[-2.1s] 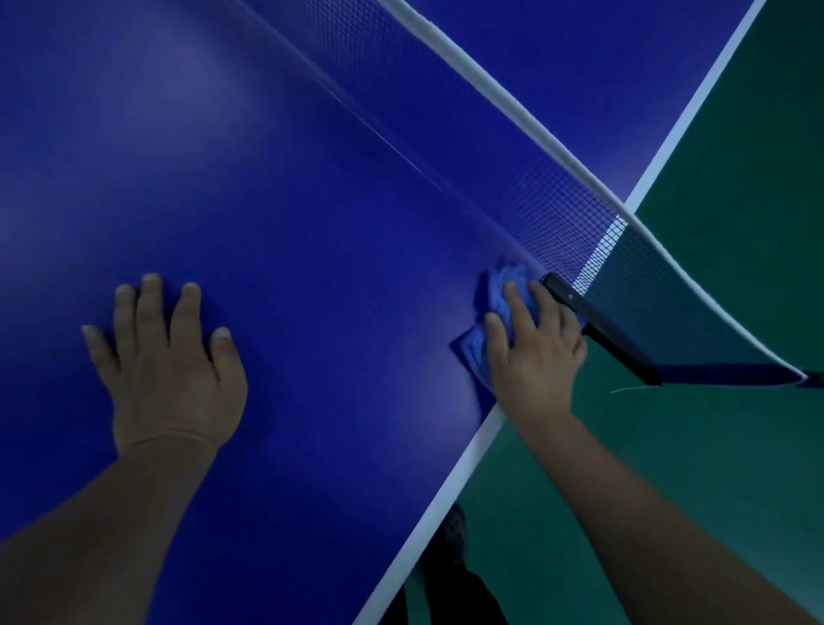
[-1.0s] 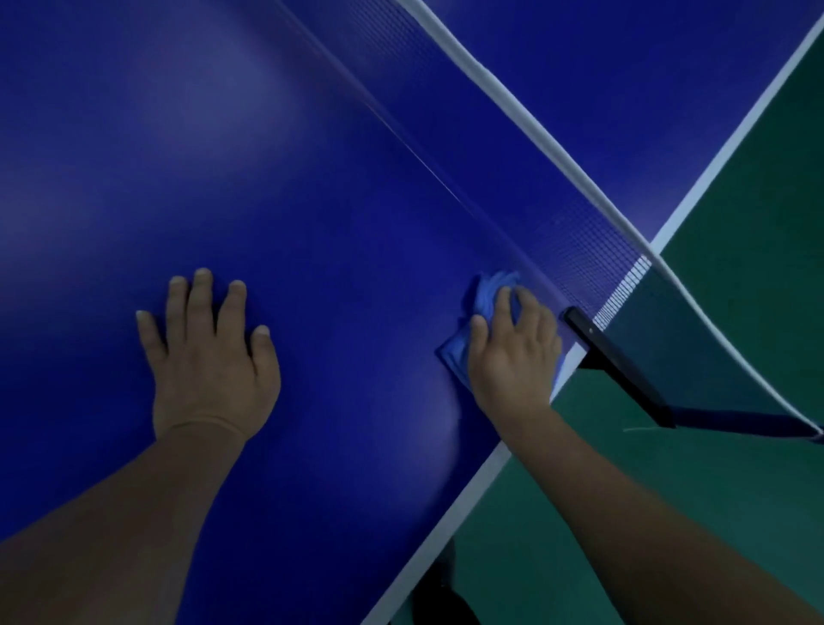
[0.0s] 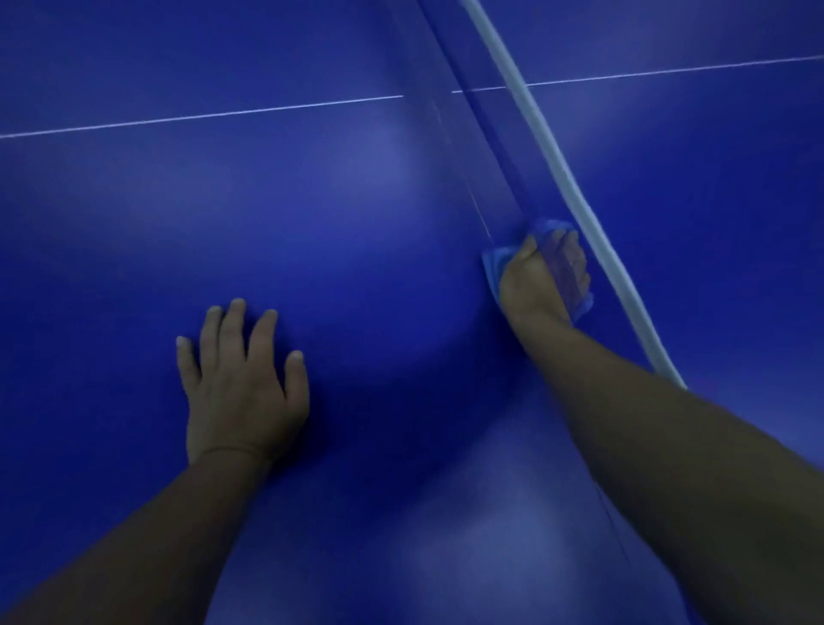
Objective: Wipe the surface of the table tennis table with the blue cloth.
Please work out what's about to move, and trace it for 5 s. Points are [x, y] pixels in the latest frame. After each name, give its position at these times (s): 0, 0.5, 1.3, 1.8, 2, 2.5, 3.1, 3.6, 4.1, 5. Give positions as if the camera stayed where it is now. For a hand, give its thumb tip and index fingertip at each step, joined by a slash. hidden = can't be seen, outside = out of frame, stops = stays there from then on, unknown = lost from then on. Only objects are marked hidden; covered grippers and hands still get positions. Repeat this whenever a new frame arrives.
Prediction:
blue cloth: [538, 271] [513, 217] [402, 171] [433, 175] [438, 233] [333, 216] [431, 226] [489, 442] [524, 492] [574, 604]
left hand: [291, 355]/[262, 317] [291, 354]/[263, 320] [289, 354]/[264, 319] [290, 354]/[265, 319] [289, 354]/[264, 317] [285, 350]/[263, 317] [290, 352]/[266, 319] [284, 387]/[262, 340] outside/[294, 604] outside/[294, 607]
right hand: [545, 233]/[558, 234] [501, 175]/[520, 180] [365, 180]/[358, 154] [388, 165]/[389, 135] [393, 236]/[392, 199] [290, 217]/[276, 183] [380, 219]/[400, 180] [440, 436]/[459, 382] [485, 464]/[513, 416] [564, 591]/[588, 547]

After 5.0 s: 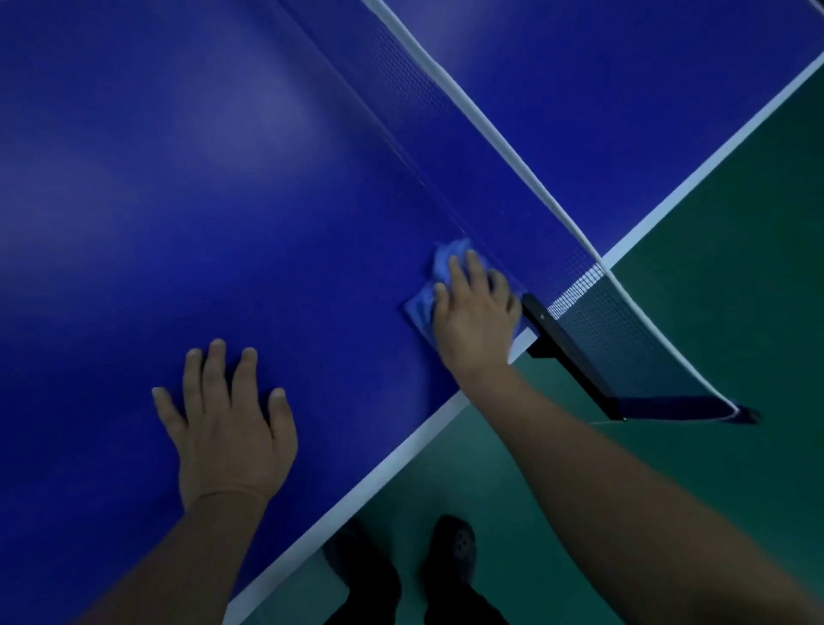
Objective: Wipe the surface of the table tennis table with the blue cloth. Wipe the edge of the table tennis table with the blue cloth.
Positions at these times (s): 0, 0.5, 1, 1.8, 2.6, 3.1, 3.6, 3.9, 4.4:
blue cloth: [456, 296] [518, 364] [523, 371] [293, 295] [501, 355] [337, 480] [391, 435] [439, 447] [502, 588]
left hand: [269, 392]/[238, 358] [269, 392]/[236, 357] [270, 390]/[240, 357] [176, 541]/[153, 497] [224, 541]/[204, 498] [221, 531]/[207, 500] [412, 421]/[378, 408] [436, 451]/[391, 430] outside
right hand: [442, 285]/[457, 258] [519, 354]/[531, 329] [527, 349]/[528, 326] [246, 301]/[253, 253] [490, 335]/[500, 312] [333, 488]/[321, 460] [395, 367]/[373, 347] [387, 373]/[371, 399] [478, 616]/[474, 592]

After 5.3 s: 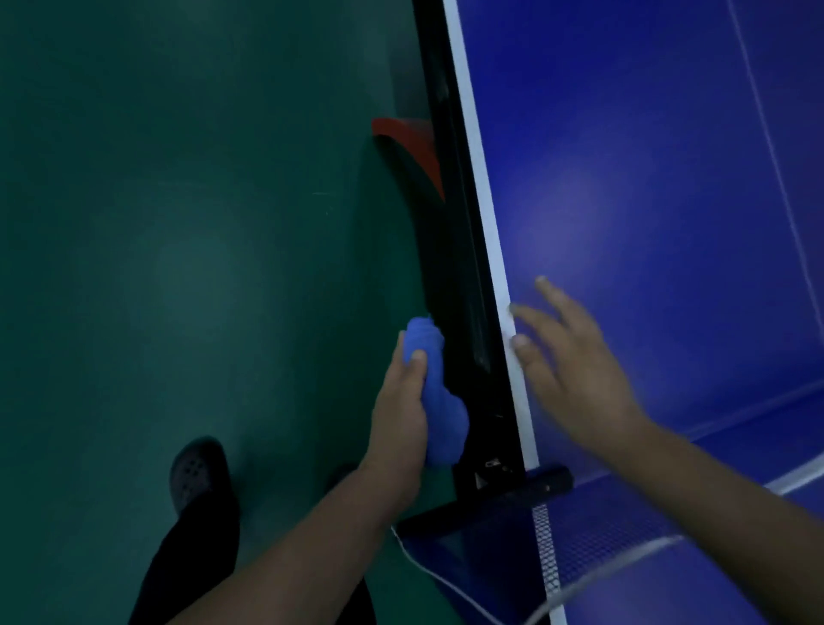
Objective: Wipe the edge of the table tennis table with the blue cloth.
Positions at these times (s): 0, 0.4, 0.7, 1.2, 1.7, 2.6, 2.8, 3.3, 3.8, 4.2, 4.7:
blue cloth: [434, 392] [476, 352] [472, 285] [467, 274] [478, 293] [484, 331] [483, 326] [477, 278] [456, 178] [462, 216] [459, 230]
left hand: [427, 348]/[424, 336] [484, 343]/[465, 314] [484, 284]/[456, 258] [470, 269]/[439, 246] [475, 277]/[446, 249] [496, 323]/[463, 287] [495, 325]/[462, 289] [491, 276]/[457, 240] [470, 173]/[438, 148] [485, 211]/[451, 184] [482, 234]/[454, 208]
right hand: [514, 336]/[510, 309] [535, 294]/[537, 255] [536, 293]/[538, 254] [537, 294]/[539, 253] [536, 293]/[539, 253] [534, 291]/[536, 251] [534, 291]/[536, 252] [532, 268]/[534, 242] [506, 159]/[510, 124] stops

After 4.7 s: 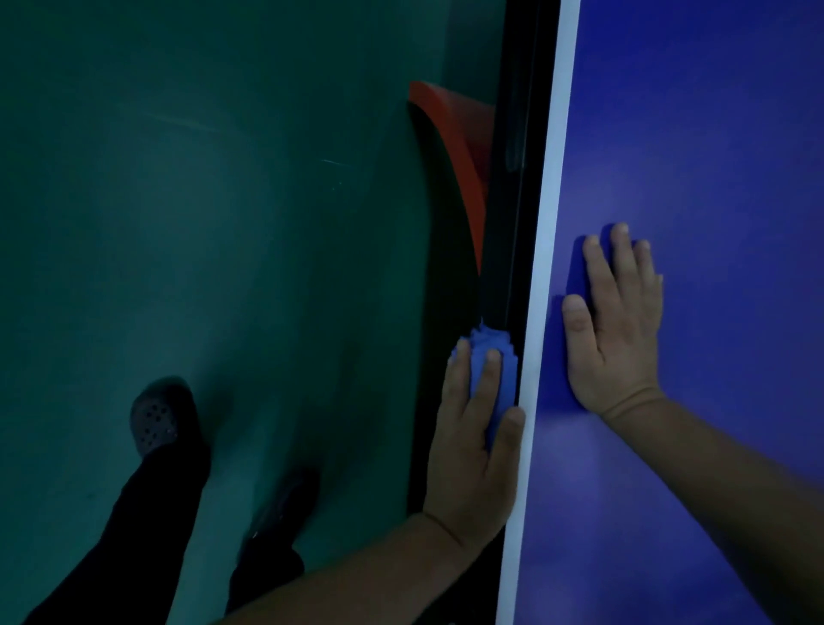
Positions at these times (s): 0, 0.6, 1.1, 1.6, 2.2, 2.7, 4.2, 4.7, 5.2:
blue cloth: [488, 385] [491, 353] [503, 318] [523, 113] [528, 72] outside outside outside outside
left hand: [519, 408]/[489, 346] [520, 362]/[489, 308] [533, 340]/[495, 280] [541, 128]/[504, 77] [541, 83]/[510, 40] outside outside outside outside
right hand: [578, 290]/[597, 235] [576, 289]/[596, 233] [570, 284]/[584, 238] [594, 66]/[615, 19] [594, 71]/[617, 22] [593, 70]/[613, 27] outside stops

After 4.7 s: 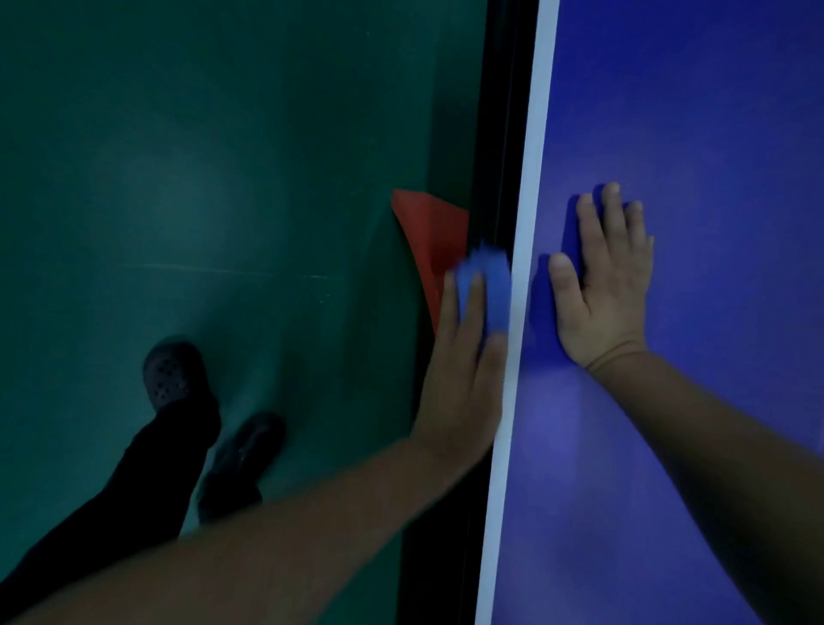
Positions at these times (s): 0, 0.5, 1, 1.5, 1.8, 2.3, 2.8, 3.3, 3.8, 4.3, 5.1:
blue cloth: [483, 305] [495, 145] [498, 187] [489, 290] [517, 59] [516, 19] [501, 73] [501, 46] outside outside outside
left hand: [501, 330]/[476, 271] [507, 163]/[478, 115] [518, 195]/[485, 140] [516, 305]/[479, 246] [534, 72]/[502, 17] [541, 21]/outside [523, 83]/[490, 39] [519, 54]/[488, 17] outside outside outside
right hand: [562, 250]/[588, 197] [563, 251]/[589, 199] [564, 250]/[591, 196] [560, 252]/[583, 202] [581, 180]/[583, 157] outside outside outside outside outside outside

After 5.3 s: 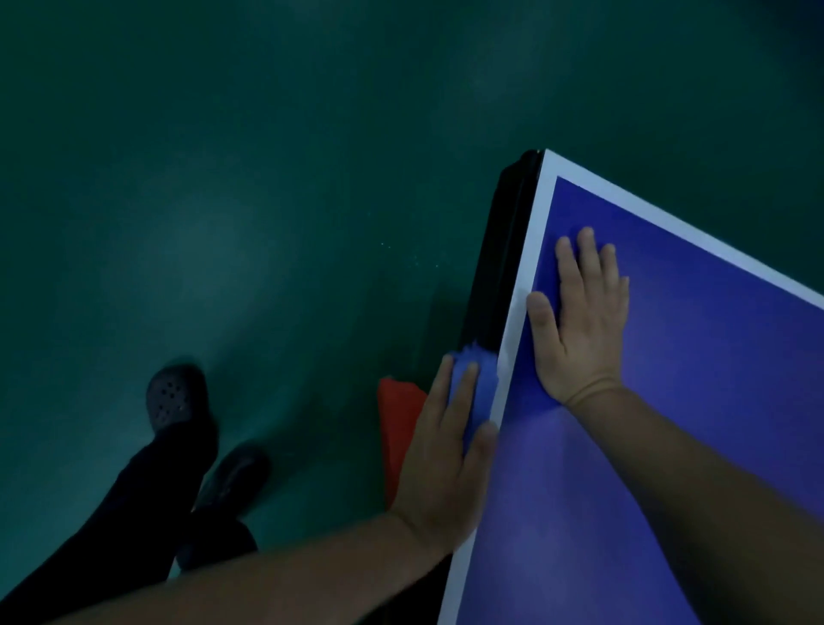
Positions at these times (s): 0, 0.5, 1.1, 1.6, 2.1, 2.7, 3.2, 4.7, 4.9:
blue cloth: [471, 394] [479, 346] [480, 313] [503, 203] [516, 183] [476, 204] [468, 183] [605, 190] [646, 213]
left hand: [499, 416]/[477, 358] [501, 365]/[482, 311] [496, 323]/[476, 274] [514, 202]/[495, 171] [522, 188]/[501, 162] [479, 212]/[483, 194] [469, 190]/[470, 178] [616, 181]/[616, 189] [657, 200]/[643, 208]
right hand: [540, 288]/[566, 239] [540, 287]/[566, 239] [539, 285]/[568, 238] [559, 230]/[582, 197] [565, 194]/[585, 161] [564, 202]/[580, 166] [565, 204]/[582, 169] [633, 232]/[665, 260] [633, 231]/[661, 263]

